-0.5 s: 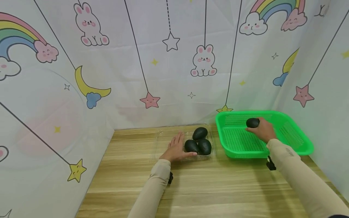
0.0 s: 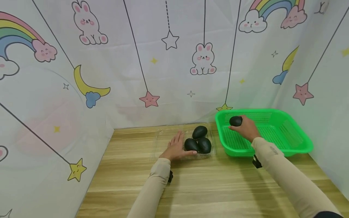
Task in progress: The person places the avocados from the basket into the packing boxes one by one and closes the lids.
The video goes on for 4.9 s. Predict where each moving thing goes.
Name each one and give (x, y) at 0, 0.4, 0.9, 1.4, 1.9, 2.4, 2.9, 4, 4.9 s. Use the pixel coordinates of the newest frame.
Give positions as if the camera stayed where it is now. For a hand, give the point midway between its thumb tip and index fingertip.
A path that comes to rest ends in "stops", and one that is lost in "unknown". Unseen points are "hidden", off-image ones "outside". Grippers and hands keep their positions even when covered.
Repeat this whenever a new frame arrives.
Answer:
dark green avocado: (236, 121) (221, 120) (209, 122) (203, 126) (199, 128) (199, 132) (200, 133) (203, 135) (203, 136)
right hand: (230, 122) (215, 121) (204, 123) (199, 128) (196, 129) (195, 130) (194, 127) (197, 124) (197, 122)

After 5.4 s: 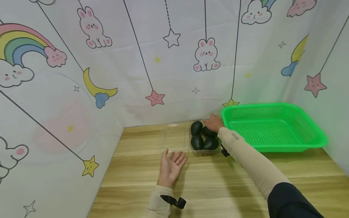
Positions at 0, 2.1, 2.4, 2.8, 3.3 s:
clear plastic clamshell box: (191, 139) (200, 140) stops
left hand: (168, 149) (188, 140) stops
right hand: (203, 118) (210, 125) (207, 123) (208, 123) (206, 126)

